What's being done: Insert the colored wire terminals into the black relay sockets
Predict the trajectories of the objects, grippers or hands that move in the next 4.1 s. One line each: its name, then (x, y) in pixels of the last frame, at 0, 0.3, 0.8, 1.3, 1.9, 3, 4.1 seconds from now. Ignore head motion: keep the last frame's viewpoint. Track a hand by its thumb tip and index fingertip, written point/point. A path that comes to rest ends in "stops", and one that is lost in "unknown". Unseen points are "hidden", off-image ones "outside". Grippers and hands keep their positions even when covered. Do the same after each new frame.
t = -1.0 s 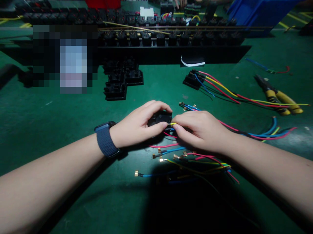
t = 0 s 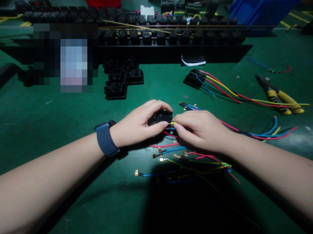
left hand: (169, 125)/(171, 113) (169, 125)/(171, 113) (169, 125)/(171, 113) (169, 125)/(171, 113) (169, 124)/(172, 113) (169, 126)/(172, 113) (170, 133)/(173, 115)

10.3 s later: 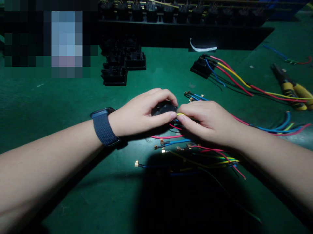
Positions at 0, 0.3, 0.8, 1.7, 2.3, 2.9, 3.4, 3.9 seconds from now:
left hand: (178, 117)/(177, 108) (177, 118)/(176, 107) (178, 117)/(177, 107) (179, 117)/(177, 109) (177, 117)/(181, 106) (175, 118)/(181, 101) (174, 115)/(178, 99) (174, 113)/(177, 100)
right hand: (178, 120)/(188, 128) (178, 119)/(187, 127) (177, 119)/(188, 127) (179, 120)/(189, 127) (179, 121)/(189, 129) (179, 120)/(191, 130) (179, 121)/(178, 114) (174, 141)/(178, 138)

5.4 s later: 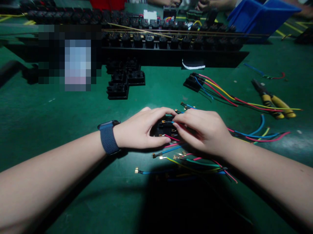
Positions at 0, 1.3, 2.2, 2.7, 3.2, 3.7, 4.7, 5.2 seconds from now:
left hand: (171, 140)/(176, 117) (171, 130)/(177, 121) (171, 126)/(177, 120) (172, 128)/(175, 120) (172, 125)/(175, 120) stops
right hand: (177, 127)/(174, 125) (177, 131)/(173, 132) (176, 130)/(170, 128) (173, 133)/(169, 124) (173, 132)/(168, 123) (173, 132)/(168, 124) (172, 131)/(165, 123) (172, 131)/(166, 123)

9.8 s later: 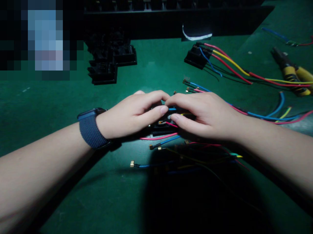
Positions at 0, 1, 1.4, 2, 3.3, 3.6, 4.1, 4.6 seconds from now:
black relay socket: (164, 119) (164, 118) (165, 118) (165, 118) (164, 118) (162, 120) (164, 114) (161, 113)
colored wire harness with terminals: (243, 112) (241, 113) (240, 113) (238, 116) (243, 112) (252, 109) stops
left hand: (171, 109)/(172, 107) (170, 108)/(173, 107) (170, 109)/(173, 108) (170, 107)/(172, 109) (171, 109)/(173, 108) (172, 113)/(176, 106) (169, 109)/(174, 96) (158, 109)/(170, 93)
right hand: (171, 119)/(166, 113) (171, 118)/(168, 113) (171, 117)/(167, 112) (168, 119)/(166, 111) (171, 118)/(166, 112) (171, 120)/(165, 111) (175, 114)/(167, 105) (174, 113)/(164, 105)

